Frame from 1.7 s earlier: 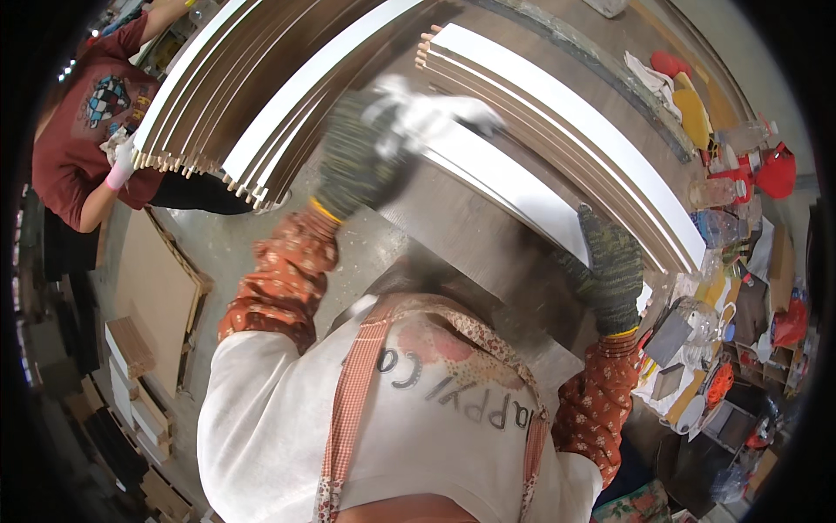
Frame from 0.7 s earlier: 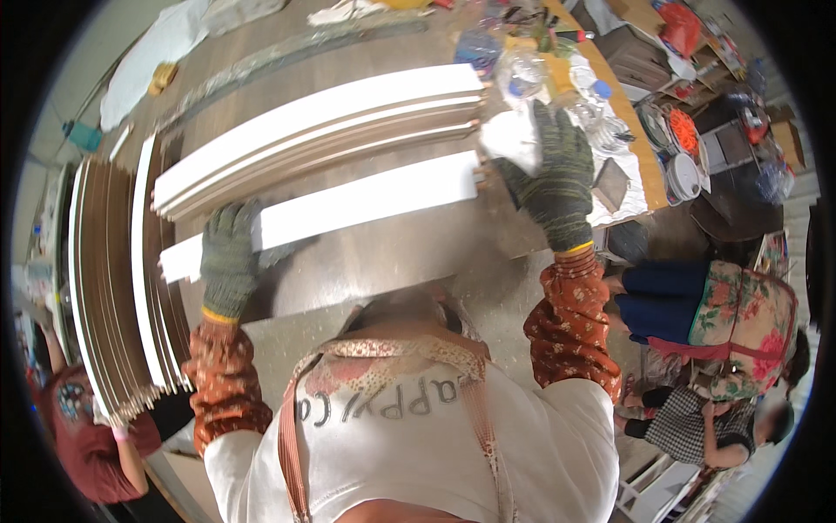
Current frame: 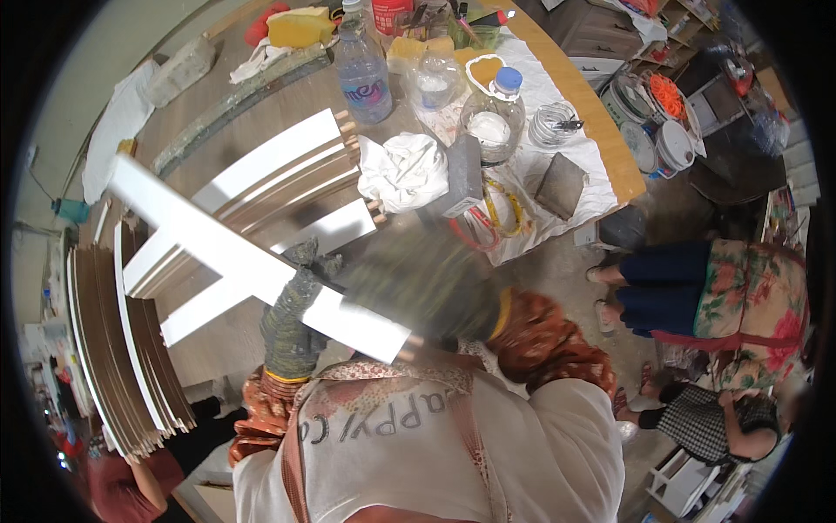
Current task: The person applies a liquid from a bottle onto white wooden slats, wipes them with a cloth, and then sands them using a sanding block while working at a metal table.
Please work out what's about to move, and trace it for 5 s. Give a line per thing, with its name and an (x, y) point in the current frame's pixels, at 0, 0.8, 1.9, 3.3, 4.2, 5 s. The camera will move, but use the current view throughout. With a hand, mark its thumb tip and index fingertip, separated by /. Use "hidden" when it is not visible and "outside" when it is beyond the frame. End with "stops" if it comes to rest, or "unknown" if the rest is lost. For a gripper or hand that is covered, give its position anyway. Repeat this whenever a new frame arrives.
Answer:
white wooden slat with dowels: (248, 265) (243, 284) (241, 296) (227, 276) (221, 279) (220, 283)
small white-coated putty knife: (564, 126) (595, 72) (330, 330) (310, 346) (323, 352) (343, 330)
left hand: (316, 301)/(301, 270) (260, 295)/(262, 266) (278, 310)/(241, 268) (253, 297)/(239, 261) (251, 300)/(236, 267) (245, 298)/(233, 261)
right hand: (377, 281)/(357, 230) (600, 112)/(586, 97) (378, 313)/(347, 299) (357, 312)/(321, 303) (362, 314)/(331, 311) (385, 298)/(356, 271)

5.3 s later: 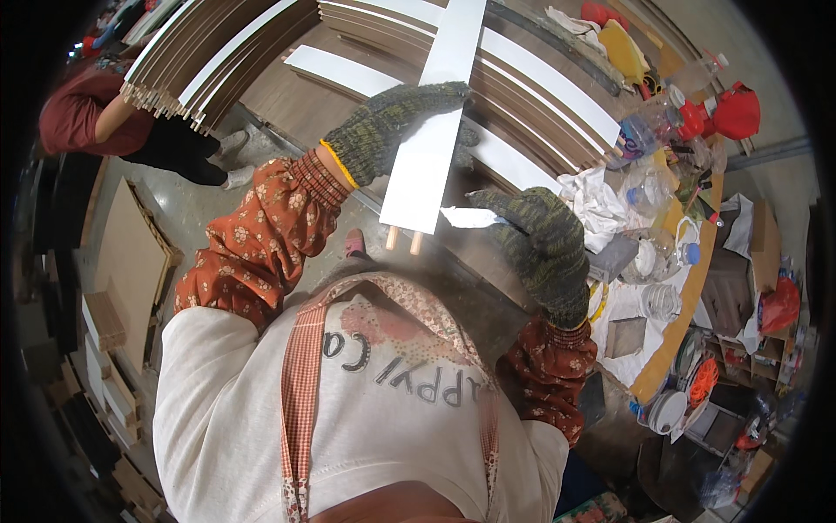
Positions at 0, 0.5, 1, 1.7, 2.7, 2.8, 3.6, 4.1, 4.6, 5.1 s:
white wooden slat with dowels: (443, 85) (442, 85) (438, 84) (441, 87) (443, 88) (443, 88) (446, 77) (399, 90) (382, 121) (317, 129)
small white-coated putty knife: (473, 217) (470, 221) (475, 208) (474, 213) (473, 205) (473, 205) (492, 190) (517, 199) (520, 194) (505, 191)
left hand: (437, 110)/(460, 95) (443, 108)/(468, 92) (437, 120)/(469, 94) (438, 117)/(467, 99) (446, 132)/(470, 102) (446, 133)/(471, 101) (440, 139)/(466, 103) (382, 156)/(368, 115) (346, 181)/(342, 138) (299, 181)/(331, 151)
right hand: (496, 238)/(509, 202) (502, 230)/(496, 202) (498, 225)/(499, 200) (517, 222)/(506, 218) (505, 230)/(497, 214) (507, 231)/(497, 216) (519, 224)/(515, 200) (534, 221)/(523, 224) (522, 221)/(521, 214) (512, 233)/(513, 207)

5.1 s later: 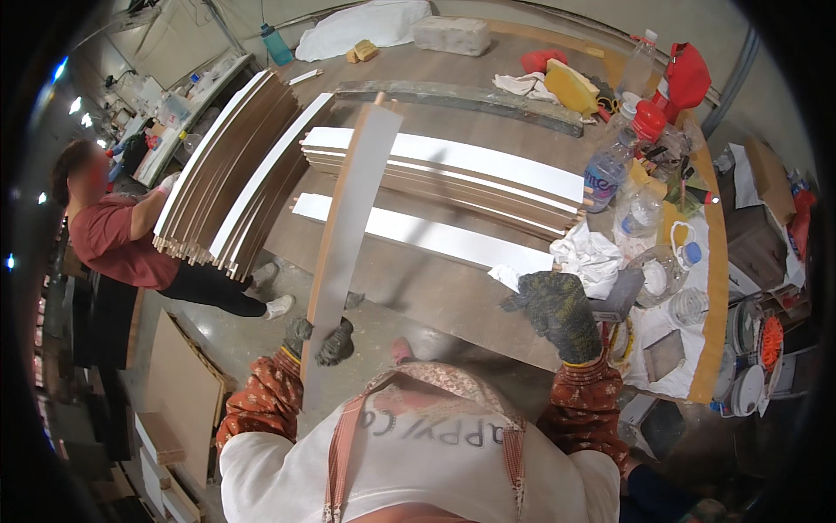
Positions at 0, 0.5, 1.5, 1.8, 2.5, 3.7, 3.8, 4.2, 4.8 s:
white wooden slat with dowels: (336, 268) (318, 275) (251, 191) (250, 204) (284, 145) (253, 178) stops
white wooden slat with dowels: (418, 231) (418, 231) (418, 231) (418, 231) (418, 231) (436, 239) (441, 239) (445, 237) (420, 232)
small white-coated putty knife: (507, 277) (494, 279) (481, 274) (438, 243) (484, 285) (508, 292) (536, 301) (576, 278) (594, 297)
left hand: (332, 316)/(353, 282) (299, 315)/(321, 288) (264, 219)/(251, 176) (256, 233)/(241, 196) (301, 153)/(294, 138) (416, 252)/(423, 210) (418, 253)/(423, 212) (444, 257)/(464, 211) (289, 232)/(275, 210)
right hand: (524, 311)/(518, 289) (514, 302)/(510, 283) (485, 289)/(477, 279) (446, 248)/(446, 266) (488, 285)/(476, 300) (518, 301)/(502, 308) (541, 311)/(523, 316) (575, 298)/(562, 291) (559, 252)/(549, 241)

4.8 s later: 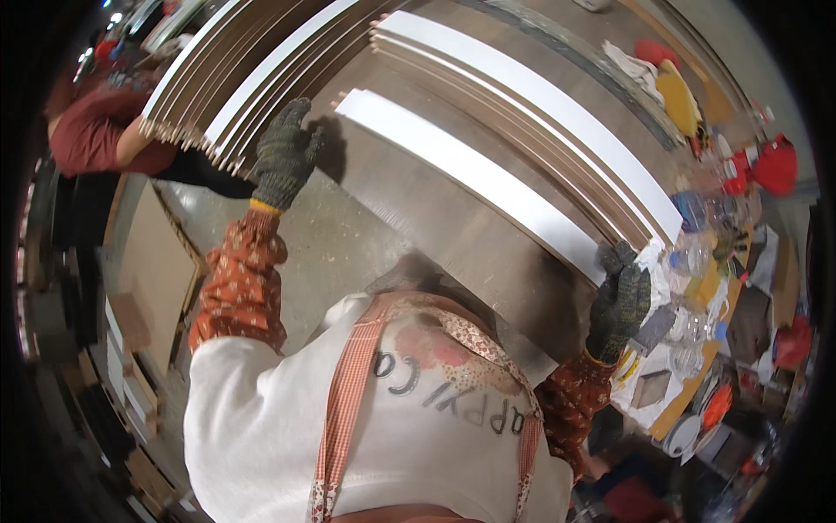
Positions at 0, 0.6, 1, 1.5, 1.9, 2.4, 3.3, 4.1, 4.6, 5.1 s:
white wooden slat with dowels: (483, 177) (515, 226) (482, 120) (530, 172) (526, 162) stops
small white-coated putty knife: (637, 327) (643, 353) (614, 299) (530, 314) (512, 293) (518, 285) (526, 274) (521, 284) (508, 289) (525, 297)
left hand: (318, 131)/(306, 102) (379, 170)/(407, 125) (451, 165)/(464, 132) (528, 210)/(554, 174) (523, 192)/(542, 168) (520, 191)/(543, 167) (511, 191)/(533, 167) (510, 197)/(536, 168) (509, 196)/(534, 169) (510, 196)/(542, 166)
right hand: (624, 268)/(618, 250) (629, 360)/(624, 345) (592, 323)/(599, 307) (532, 333)/(542, 310) (523, 317)/(527, 290) (524, 303)/(530, 276) (546, 309)/(548, 283) (560, 306)/(554, 284) (524, 309)/(524, 288) (546, 310)/(545, 278)

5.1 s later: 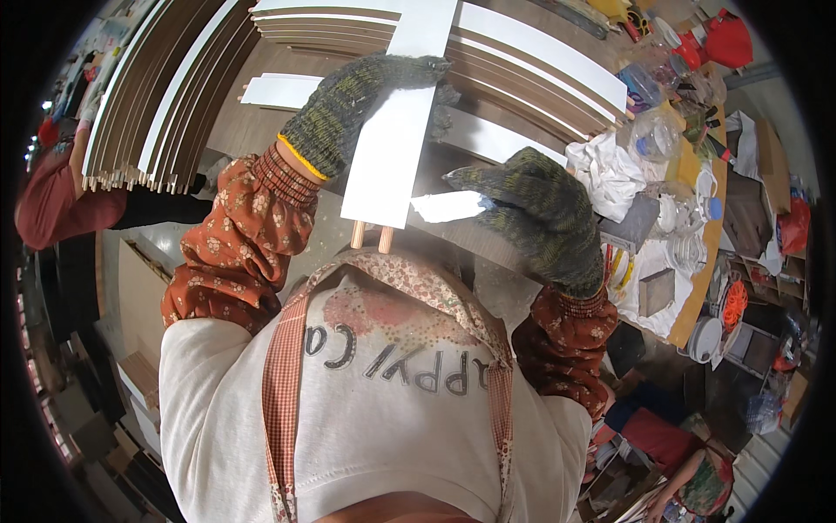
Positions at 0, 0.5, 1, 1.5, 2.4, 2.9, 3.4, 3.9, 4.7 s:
white wiping cloth: (606, 174) (606, 174) (606, 174) (606, 174) (606, 174) (585, 157) (446, 125) (425, 169) (432, 101)
white wooden slat with dowels: (411, 68) (411, 68) (417, 75) (417, 75) (425, 54) (421, 61) (412, 57) (417, 62) (386, 37)
small white-coated putty knife: (453, 207) (446, 224) (453, 211) (461, 194) (713, 271) hidden hidden hidden hidden
left hand: (410, 109)/(436, 69) (408, 109)/(436, 75) (421, 148)/(444, 79) (424, 114)/(449, 77) (427, 78)/(445, 72) (419, 91)/(452, 66) (409, 114)/(424, 86) (420, 100)/(440, 64) (404, 62)/(422, 60)
right hand: (485, 216)/(468, 177) (488, 228)/(469, 192) (503, 245)/(485, 215) (497, 239)/(488, 203) (701, 286)/(704, 283) (598, 177)/(618, 149) (480, 162)/(459, 126) (466, 210)/(442, 180) (413, 148)/(414, 100)

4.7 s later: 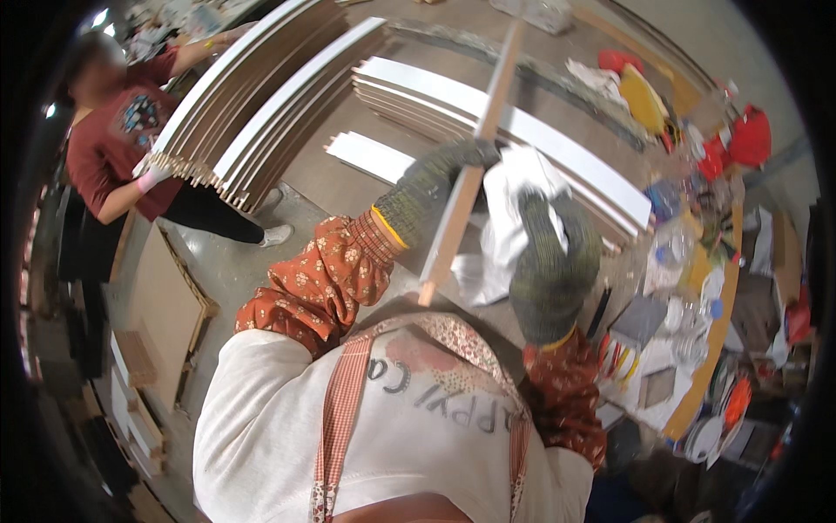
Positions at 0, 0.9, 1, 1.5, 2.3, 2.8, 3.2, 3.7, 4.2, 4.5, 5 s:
white wiping cloth: (512, 216) (331, 189) (348, 150) (605, 156) (433, 248) stops
white wooden slat with dowels: (481, 146) (392, 121) (412, 103) (390, 212) (533, 262) (634, 244) (593, 156) (579, 183) (569, 191) stops
left hand: (492, 174)/(502, 170) (318, 209)/(342, 200) (319, 221)/(351, 202) (308, 278)/(342, 255) (423, 261)/(448, 218) (658, 258)/(664, 231) (587, 170)/(599, 176) (577, 204)/(594, 187) (568, 220)/(583, 205) (565, 227)/(581, 210) (559, 215)/(577, 205)
right hand: (487, 245)/(496, 209) (337, 212)/(318, 182) (331, 175)/(326, 135) (650, 148)/(650, 106) (625, 282)/(632, 263) (648, 309)/(662, 287) (698, 326)/(703, 340) (701, 320)/(706, 331) (704, 329)/(709, 333) (711, 337)/(717, 339) (705, 338)/(712, 339)

